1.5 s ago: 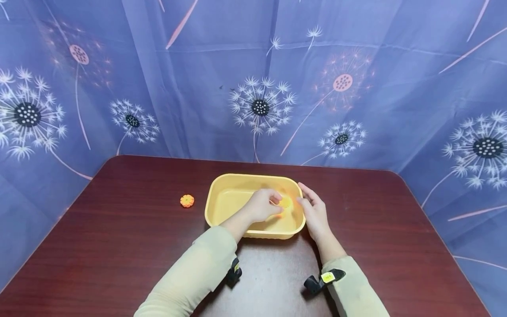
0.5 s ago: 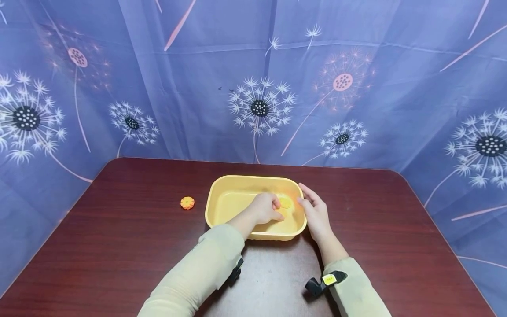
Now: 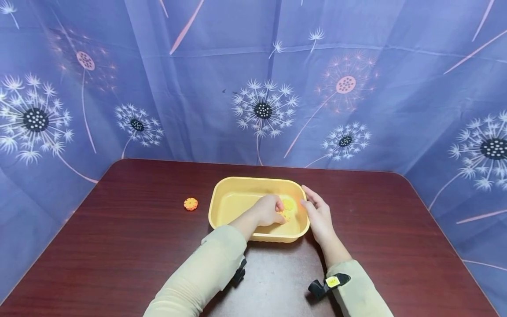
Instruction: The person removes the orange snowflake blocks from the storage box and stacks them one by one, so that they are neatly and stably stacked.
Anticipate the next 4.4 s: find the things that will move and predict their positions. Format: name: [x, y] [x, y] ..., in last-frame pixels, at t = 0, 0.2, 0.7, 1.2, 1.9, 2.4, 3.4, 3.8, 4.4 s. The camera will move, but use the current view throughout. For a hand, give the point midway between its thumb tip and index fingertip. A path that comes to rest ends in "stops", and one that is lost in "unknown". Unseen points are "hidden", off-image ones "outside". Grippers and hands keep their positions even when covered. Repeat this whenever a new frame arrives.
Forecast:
orange snowflake block: [284, 215] [285, 216] [286, 216] [282, 215] [279, 209] [275, 204] [252, 202] [245, 199] [234, 197]
left hand: [286, 217] [286, 217] [286, 213] [284, 211] [283, 205] [276, 200] [253, 197] [246, 196] [234, 194]

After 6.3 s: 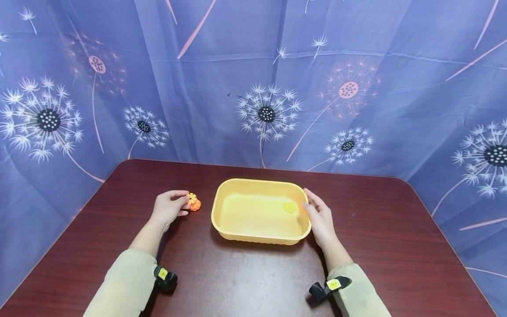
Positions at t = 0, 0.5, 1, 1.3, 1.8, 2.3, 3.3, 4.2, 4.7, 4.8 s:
left hand: [190, 195] [191, 199] [193, 199] [193, 199] [194, 198] [190, 195] [223, 185] [277, 198] [294, 202] [295, 202]

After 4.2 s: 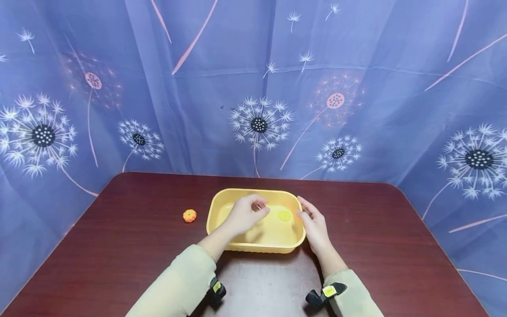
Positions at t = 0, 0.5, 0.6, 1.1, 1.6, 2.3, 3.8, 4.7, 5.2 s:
orange snowflake block: [284, 216] [284, 216] [284, 216] [284, 216] [284, 216] [285, 217] [279, 207] [251, 199] [236, 195]
left hand: [271, 206] [288, 208] [289, 209] [288, 213] [288, 218] [288, 223] [282, 206] [254, 200] [239, 196]

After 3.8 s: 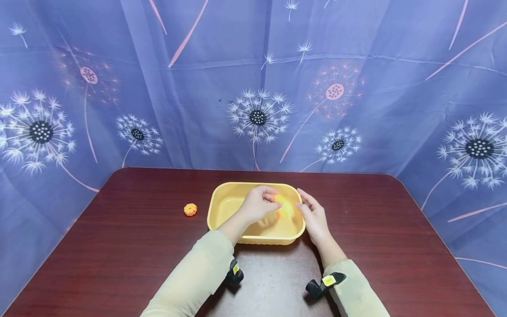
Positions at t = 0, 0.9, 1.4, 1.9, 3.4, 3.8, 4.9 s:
orange snowflake block: [279, 201] [250, 193] [236, 190] [223, 187] [185, 199] [187, 203] [190, 206]
left hand: [282, 200] [254, 193] [239, 190] [226, 187] [186, 196] stops

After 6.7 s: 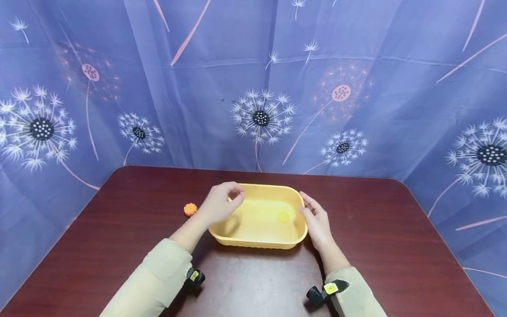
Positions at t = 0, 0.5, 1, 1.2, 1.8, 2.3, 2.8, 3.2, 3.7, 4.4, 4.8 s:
orange snowflake block: [284, 217] [284, 217] [284, 217] [284, 217] [284, 217] [284, 217] [284, 217] [284, 219] [281, 217] [272, 217] [267, 212]
left hand: [247, 194] [269, 203] [283, 210] [283, 213] [286, 215] [287, 218] [286, 220] [285, 223] [283, 216] [276, 212] [270, 209]

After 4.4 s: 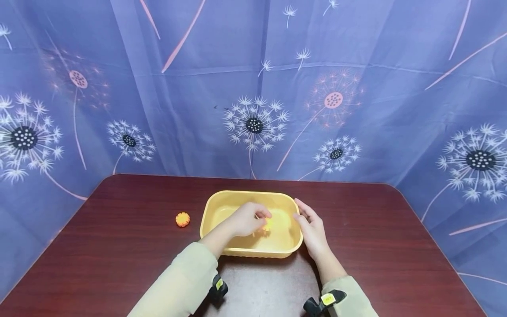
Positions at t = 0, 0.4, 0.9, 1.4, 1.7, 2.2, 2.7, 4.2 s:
orange snowflake block: [267, 225] [261, 220] [252, 217] [238, 211] [229, 208] [218, 208] [208, 206] [181, 211]
left hand: [271, 220] [265, 217] [255, 213] [239, 208] [231, 205] [219, 205] [210, 203] [180, 209]

